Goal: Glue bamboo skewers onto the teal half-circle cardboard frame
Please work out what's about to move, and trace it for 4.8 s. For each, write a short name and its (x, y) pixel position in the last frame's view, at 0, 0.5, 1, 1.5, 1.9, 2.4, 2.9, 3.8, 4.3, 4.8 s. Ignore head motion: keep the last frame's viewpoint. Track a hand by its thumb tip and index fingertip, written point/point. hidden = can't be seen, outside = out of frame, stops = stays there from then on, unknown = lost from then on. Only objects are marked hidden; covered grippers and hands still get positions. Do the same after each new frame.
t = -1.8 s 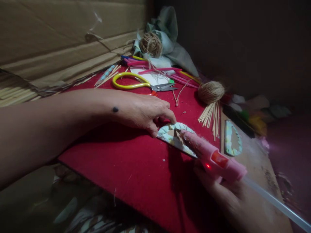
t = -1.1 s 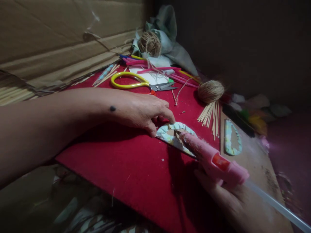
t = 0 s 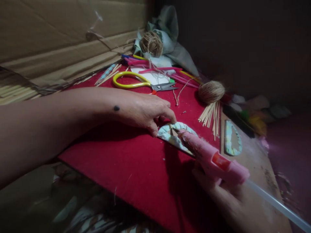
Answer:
pink hot glue gun: (216, 162) (214, 161) (217, 158) (214, 163) (210, 156) (215, 162) (215, 161) (223, 166) (230, 171) (277, 164)
left hand: (157, 132)/(168, 129) (157, 132)/(169, 128) (157, 133)/(167, 129) (157, 132)/(170, 129) (155, 132)/(169, 129) (156, 132)/(169, 129) (157, 132)/(169, 129) (156, 132)/(169, 129) (157, 133)/(172, 129) (132, 80)/(129, 80)
right hand: (191, 166)/(184, 136) (193, 166)/(186, 138) (191, 161)/(185, 134) (197, 167)/(186, 139) (191, 160)/(180, 132) (182, 142)/(176, 135) (176, 133)/(174, 136) unknown

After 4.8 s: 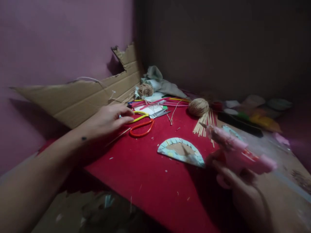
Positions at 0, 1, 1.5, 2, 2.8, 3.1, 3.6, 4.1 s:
pink hot glue gun: (241, 154) (228, 148) (265, 159) (289, 191) stops
teal-edged half-circle cardboard frame: (181, 151) (181, 151) (181, 151) (181, 151) (178, 146) (190, 147) (239, 161) (266, 155)
scissors with red and yellow handles: (148, 117) (126, 143) (138, 131) (139, 133) (149, 128) (149, 130) (177, 146) (155, 170)
left hand: (135, 118)/(134, 117) (120, 144)/(126, 141) (133, 143)/(139, 128) (138, 147)/(140, 128) (159, 147)/(160, 131) (163, 145)/(161, 133) (191, 162)/(182, 169) (150, 172)/(160, 156)
right hand: (213, 159)/(212, 158) (212, 157)/(212, 160) (277, 175)/(275, 167) (255, 170)/(252, 157) (185, 163)/(182, 125) (233, 159)/(222, 119) (228, 190)/(230, 137) (283, 173)/(254, 133)

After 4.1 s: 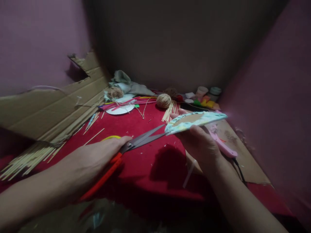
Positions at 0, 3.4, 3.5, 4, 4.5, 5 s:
teal-edged half-circle cardboard frame: (193, 120) (178, 132) (177, 132) (172, 131) (162, 133) (153, 138)
scissors with red and yellow handles: (124, 148) (117, 127) stops
left hand: (121, 152)/(131, 142) (113, 127)/(118, 125) (113, 126)/(117, 124) (163, 146)/(159, 139) (153, 143)/(154, 136) (142, 139)/(144, 135)
right hand: (189, 124)/(183, 108) (176, 144)/(171, 116) (174, 144)/(171, 117) (166, 143)/(164, 123) (174, 129)/(171, 127) (174, 127)/(176, 124)

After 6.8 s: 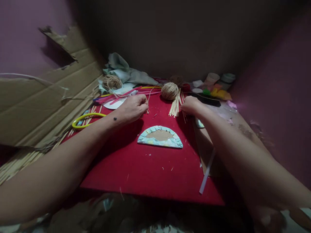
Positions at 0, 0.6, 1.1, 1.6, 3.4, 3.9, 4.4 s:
pink hot glue gun: (237, 139) (237, 139) (237, 139) (237, 139) hidden (160, 147) (159, 146)
scissors with red and yellow handles: (103, 117) (112, 123) (119, 107) (132, 96) stops
bamboo skewer: (184, 110) (197, 97) (192, 99) (184, 98) (134, 119) (126, 131) (132, 136)
left hand: (145, 108)/(145, 110) (110, 124)/(111, 118) (107, 119)/(110, 105) (128, 103)/(128, 101) (133, 123)/(130, 126) (126, 133)/(120, 136) (132, 138)/(125, 140)
right hand: (181, 109)/(181, 109) (199, 110)/(198, 112) (193, 119)/(192, 113) (189, 121)/(185, 115) unknown

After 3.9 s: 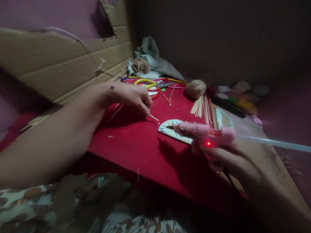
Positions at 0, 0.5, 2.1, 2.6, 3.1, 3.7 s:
pink hot glue gun: (209, 135) (197, 136) (187, 136) stops
bamboo skewer: (150, 115) (154, 122) stops
left hand: (149, 117)/(143, 118) (153, 124)/(146, 124) (154, 123)/(147, 123) stops
right hand: (201, 143)/(185, 134) (194, 144)/(182, 138) (190, 143)/(173, 140) (189, 143)/(173, 140) (188, 142)/(172, 133) (186, 142)/(172, 139)

